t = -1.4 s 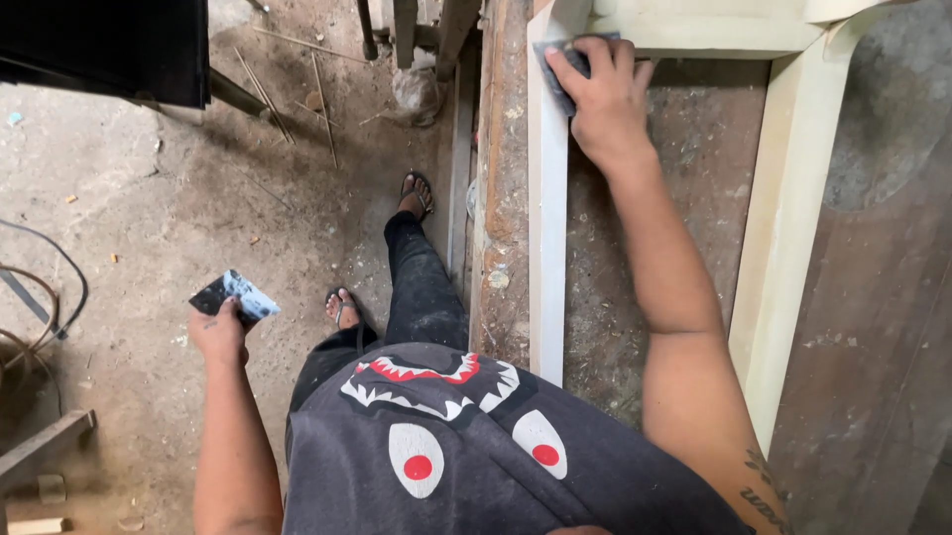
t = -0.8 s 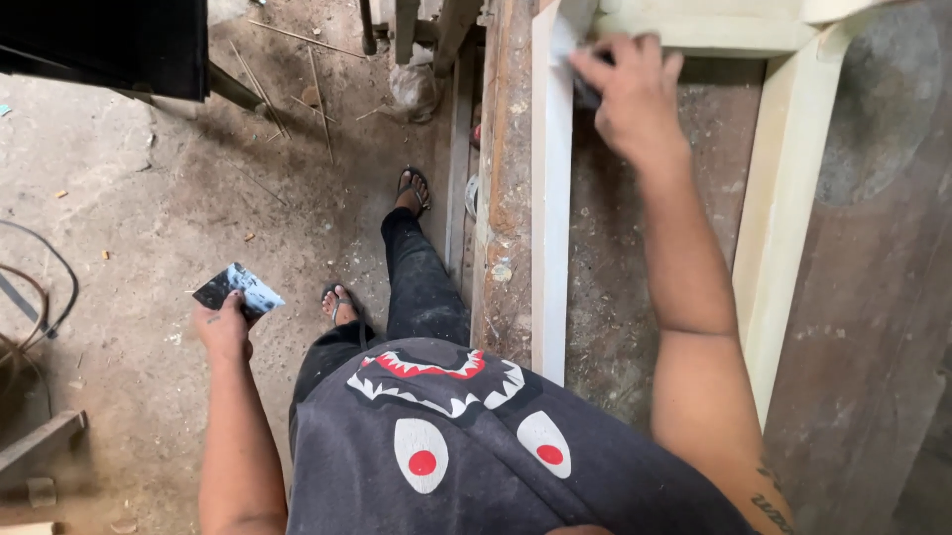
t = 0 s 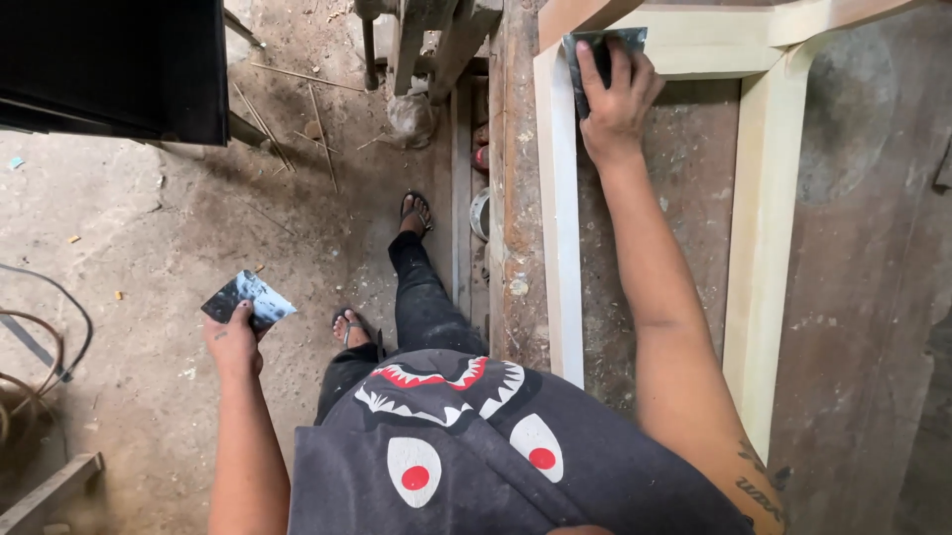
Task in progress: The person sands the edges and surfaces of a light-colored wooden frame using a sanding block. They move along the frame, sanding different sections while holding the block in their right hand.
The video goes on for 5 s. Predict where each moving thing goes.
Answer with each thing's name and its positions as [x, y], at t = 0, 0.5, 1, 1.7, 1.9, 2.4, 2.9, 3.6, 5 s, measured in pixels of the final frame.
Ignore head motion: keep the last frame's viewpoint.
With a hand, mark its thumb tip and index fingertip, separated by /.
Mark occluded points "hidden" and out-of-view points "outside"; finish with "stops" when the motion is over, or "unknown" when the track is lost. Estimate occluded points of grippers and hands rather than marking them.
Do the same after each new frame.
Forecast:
dark metal scraper smeared with white putty: [248, 302] [256, 271] [370, 297] [494, 352] [546, 455] outside outside outside outside
dark metal scraper with putty-coated edge: [602, 62] [581, 111] [380, 399] [549, 408] [572, 510] outside outside outside outside
left hand: [247, 299]/[237, 296] [256, 272]/[245, 267] [366, 310]/[365, 291] [490, 366]/[478, 340] [548, 459]/[546, 441] outside outside outside outside
right hand: [617, 82]/[588, 40] [617, 134]/[570, 91] [375, 459]/[363, 406] [538, 423]/[555, 393] [563, 526]/[569, 502] outside outside outside outside

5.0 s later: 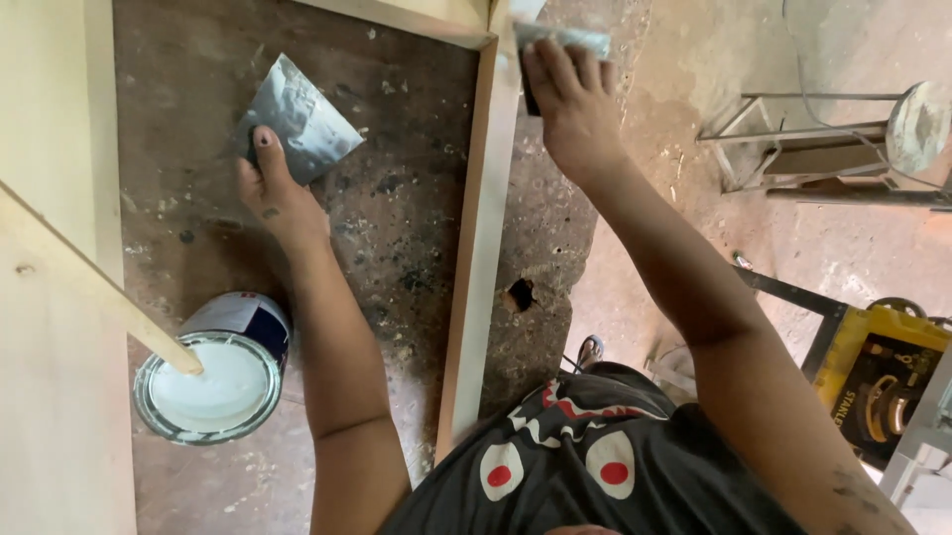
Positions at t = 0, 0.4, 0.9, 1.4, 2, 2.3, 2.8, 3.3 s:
dark metal scraper smeared with white putty: [300, 122] [299, 122] [297, 125] [292, 128] [285, 127] [285, 120] [285, 128] [279, 130]
dark metal scraper with putty-coated edge: [558, 59] [541, 44] [542, 57] [519, 52] [541, 52] [582, 49] [530, 106] [499, 131]
left hand: [260, 135]/[237, 161] [258, 139]/[244, 147] [254, 139]/[259, 131] [252, 146]/[262, 160] [243, 149]/[235, 143] [246, 146]/[229, 168] [242, 148]/[229, 141] [240, 150]/[231, 129]
right hand: [550, 92]/[529, 42] [527, 57]/[510, 16] [531, 80]/[512, 28] [518, 67]/[495, 30] [540, 82]/[521, 38] [592, 94]/[550, 40] [567, 102]/[515, 81] [516, 137]/[490, 142]

